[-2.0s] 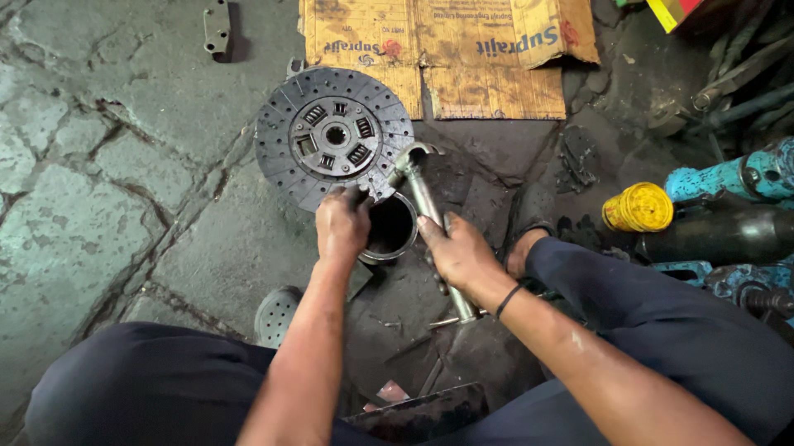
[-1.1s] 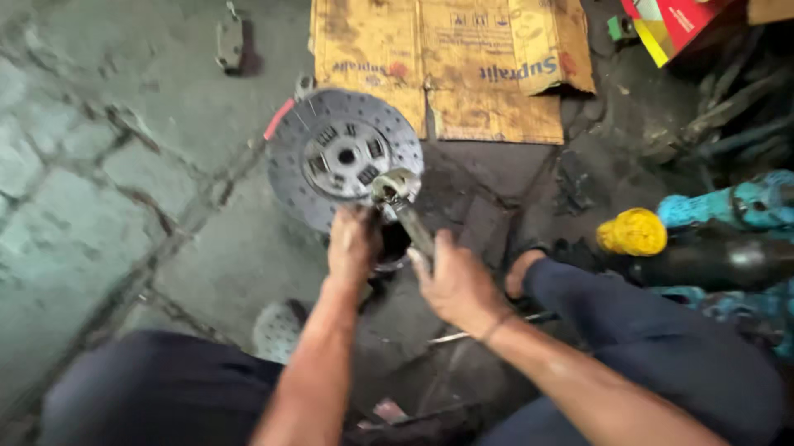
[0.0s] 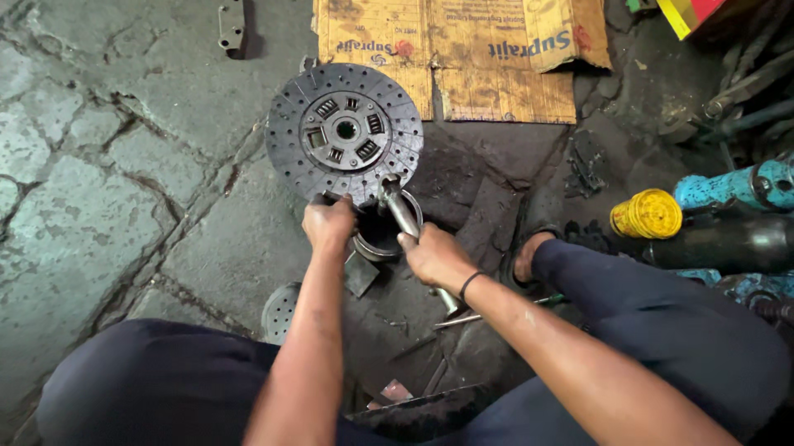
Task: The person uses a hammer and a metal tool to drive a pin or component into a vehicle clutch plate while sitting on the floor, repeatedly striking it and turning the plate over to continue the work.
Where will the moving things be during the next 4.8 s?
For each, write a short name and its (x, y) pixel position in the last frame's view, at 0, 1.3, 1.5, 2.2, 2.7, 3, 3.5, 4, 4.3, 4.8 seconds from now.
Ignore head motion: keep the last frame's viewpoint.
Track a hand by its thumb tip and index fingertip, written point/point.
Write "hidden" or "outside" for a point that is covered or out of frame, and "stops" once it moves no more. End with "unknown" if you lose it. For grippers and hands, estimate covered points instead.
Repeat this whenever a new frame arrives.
steel claw hammer: (411, 234) (418, 221) (541, 116) (459, 231) (418, 231) (426, 231) (426, 229) (418, 217) (417, 221) (430, 212)
short dark metal punch: (328, 199) (364, 198) (366, 195) (344, 197) (343, 204) (346, 197) (353, 193) (364, 196) stops
left hand: (347, 196)/(342, 207) (371, 199)/(366, 188) (376, 199)/(372, 192) (359, 196)/(349, 192) (361, 201)/(353, 201) (364, 194)/(355, 191) (362, 194)/(357, 185) (373, 199)/(368, 190) (371, 201)/(367, 194) (375, 199)/(370, 188)
right hand: (404, 235)/(423, 246) (406, 223)/(434, 227) (470, 175)/(461, 187) (448, 230)/(452, 255) (405, 232)/(420, 250) (414, 229)/(425, 247) (414, 225)/(426, 243) (405, 228)/(427, 226) (404, 234)/(433, 236) (420, 230)/(447, 226)

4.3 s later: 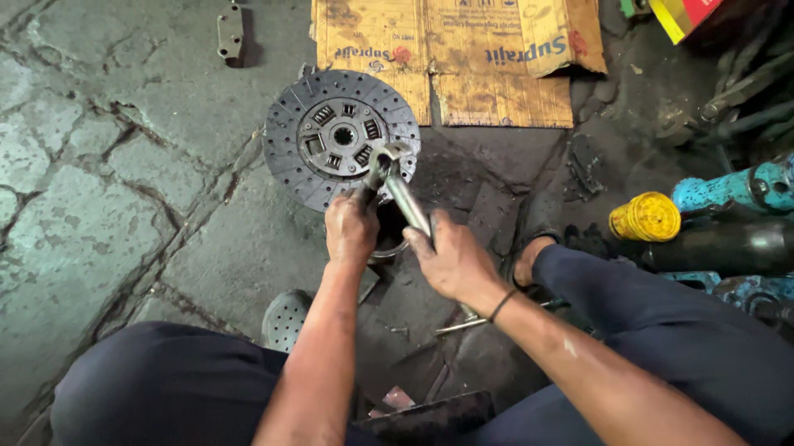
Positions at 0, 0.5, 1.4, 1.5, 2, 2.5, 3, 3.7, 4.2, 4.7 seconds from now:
round clutch plate with springs: (342, 136) (342, 136) (346, 121) (356, 118) (340, 181) (363, 185) (376, 181) (373, 162) (362, 159) (357, 163)
steel claw hammer: (418, 219) (430, 210) (494, 226) (501, 226) (518, 232) (518, 187) (466, 127) (469, 99) (469, 89) (477, 82)
left hand: (373, 201)/(368, 195) (376, 199)/(372, 189) (326, 150)/(331, 160) (326, 110)/(328, 118) (325, 129)/(314, 152) (348, 151)/(336, 174) (361, 131)/(350, 161) (369, 74)/(364, 55) (362, 75)/(359, 64) (353, 90)/(344, 81)
right hand: (405, 232)/(434, 234) (421, 227)/(447, 223) (484, 223)/(490, 248) (486, 222)/(493, 243) (504, 223)/(505, 243) (484, 213)/(508, 211) (459, 172)/(472, 127) (447, 144)/(466, 122) (435, 120)/(465, 107) (449, 103)/(481, 111)

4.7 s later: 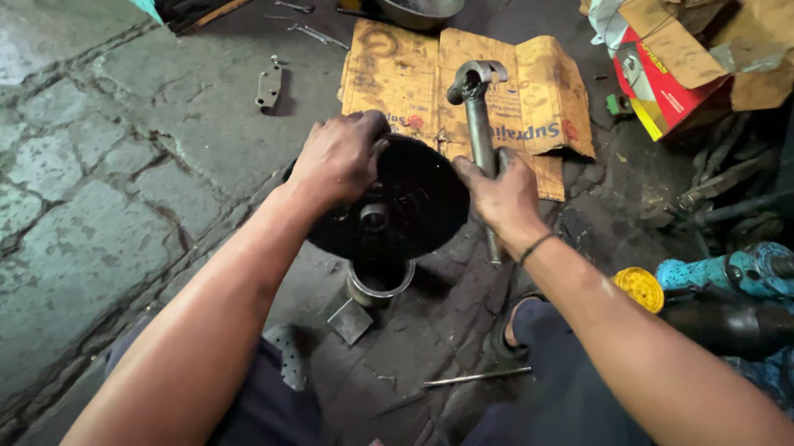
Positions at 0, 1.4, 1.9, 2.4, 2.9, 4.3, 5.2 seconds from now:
round clutch plate with springs: (378, 204) (384, 201) (390, 208) (387, 209) (387, 208) (362, 205) (357, 103)
steel claw hammer: (483, 151) (502, 201) (502, 201) (487, 222) (482, 224) (512, 247) (519, 257)
left hand: (383, 148)/(375, 140) (375, 159)/(368, 150) (374, 159)/(360, 157) (369, 158)/(355, 160) (371, 158)/(360, 154) (333, 138)/(326, 133) (317, 85)/(313, 84)
right hand: (459, 166)/(485, 174) (498, 217)/(503, 222) (495, 220)/(504, 220) (474, 216)/(487, 225) (472, 221)/(482, 227) (503, 230)/(499, 248) (507, 240)/(506, 255)

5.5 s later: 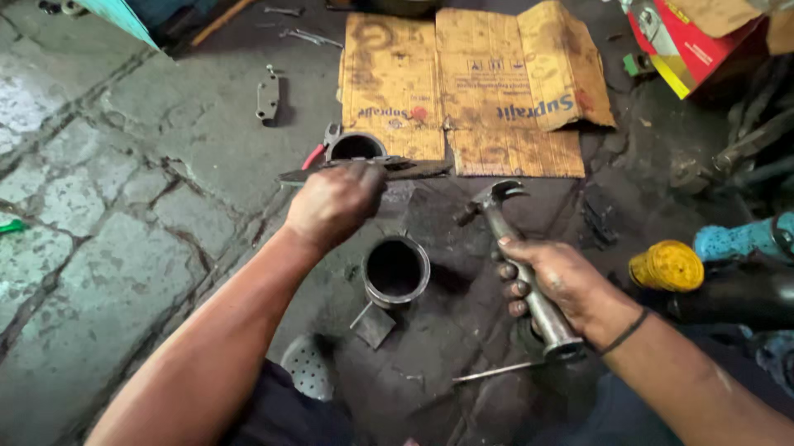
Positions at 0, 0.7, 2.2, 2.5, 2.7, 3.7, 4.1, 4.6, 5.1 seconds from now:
round clutch plate with springs: (360, 170) (363, 209) (365, 203) (364, 200) (361, 197) stops
steel claw hammer: (520, 260) (517, 254) (497, 263) (496, 264) (492, 263) (490, 272) (490, 277) stops
short dark metal punch: hidden hidden (302, 245) (303, 245) (298, 241) (304, 236) (299, 225) (301, 230) (301, 235)
left hand: (365, 188)/(373, 167) (360, 282)/(372, 274) (309, 231)/(312, 241) (315, 232)/(310, 238) (317, 224)/(314, 228) (333, 229)/(318, 228) (323, 219)/(310, 219) (326, 226)/(315, 229) (325, 228)/(317, 234)
right hand: (504, 242)/(501, 255) (502, 244)/(499, 251) (483, 253)/(485, 267) (480, 257)/(483, 272) (478, 259)/(484, 271) (472, 269)/(485, 288) (474, 275)/(485, 294) stops

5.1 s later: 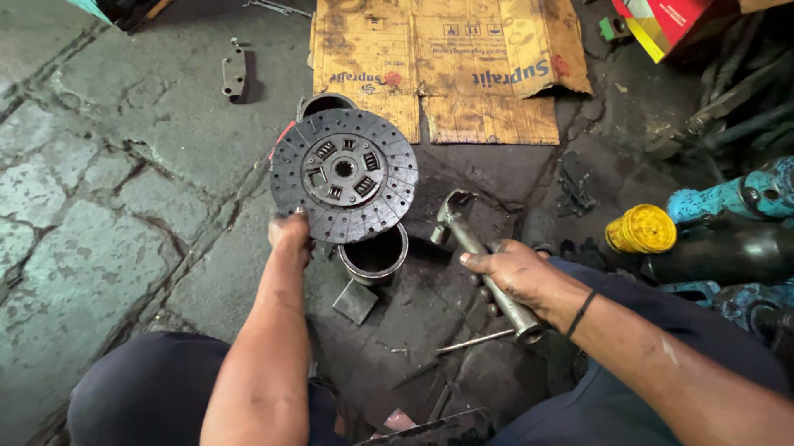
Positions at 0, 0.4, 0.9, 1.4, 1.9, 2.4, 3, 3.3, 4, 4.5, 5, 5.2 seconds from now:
steel claw hammer: (479, 259) (479, 259) (479, 263) (476, 264) (449, 241) (408, 237) (426, 221) (429, 219) (422, 149) (426, 202) (424, 210) (414, 218)
short dark metal punch: (279, 217) (282, 221) (334, 183) (340, 188) (358, 206) (366, 208) (350, 206) (351, 206) (364, 207) stops
left hand: (304, 209)/(296, 215) (307, 212)/(305, 224) (352, 192)/(352, 181) (357, 197)/(351, 187) (367, 215)/(362, 200) (368, 211)/(363, 213) (363, 210)/(353, 204) (362, 212)/(355, 206) (372, 212)/(366, 206) stops
right hand: (464, 259)/(481, 274) (461, 261)/(476, 274) (463, 264)/(479, 274) (462, 267)/(477, 280) (436, 248)/(452, 242) (402, 246)/(422, 237) (413, 220)/(431, 222) (418, 214)/(430, 220) (427, 184)/(434, 184) (413, 204)/(442, 195) (415, 207)/(421, 223) (402, 226)/(426, 228)

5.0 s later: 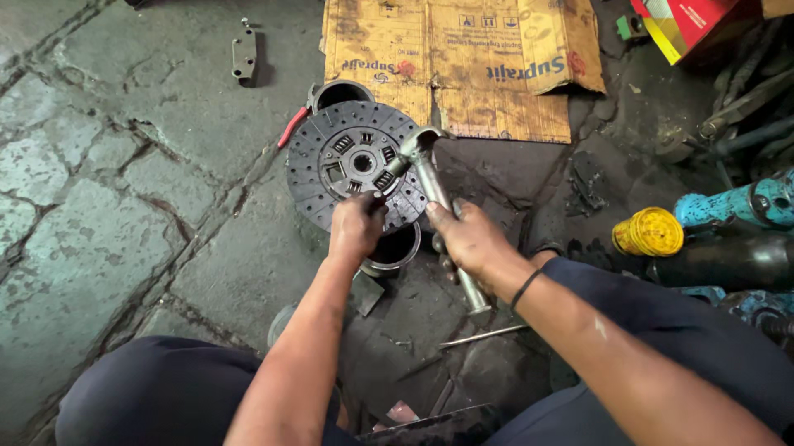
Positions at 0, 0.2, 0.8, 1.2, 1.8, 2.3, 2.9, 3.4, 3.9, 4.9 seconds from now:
steel claw hammer: (442, 208) (430, 216) (536, 160) (489, 196) (508, 217) (509, 222) (514, 230) (452, 234) (427, 237) (421, 229)
short dark metal punch: (373, 202) (379, 204) (380, 204) (353, 197) (324, 198) (302, 199) (367, 200) (375, 201) (382, 203) hidden
left hand: (385, 207)/(378, 201) (388, 211)/(383, 203) (387, 213)/(382, 209) (371, 204)/(363, 199) (317, 191)/(324, 187) (320, 192)/(318, 199) (380, 203)/(370, 195) (386, 207)/(379, 199) (388, 206)/(381, 203) (392, 204)/(379, 210)
right hand: (433, 204)/(437, 221) (419, 224)/(442, 226) (444, 205)/(450, 201) (481, 204)/(488, 224) (496, 218)/(504, 239) (494, 222)/(503, 244) (496, 226)/(503, 246) (442, 244)/(466, 243) (418, 245)/(444, 242) (414, 242)/(441, 234)

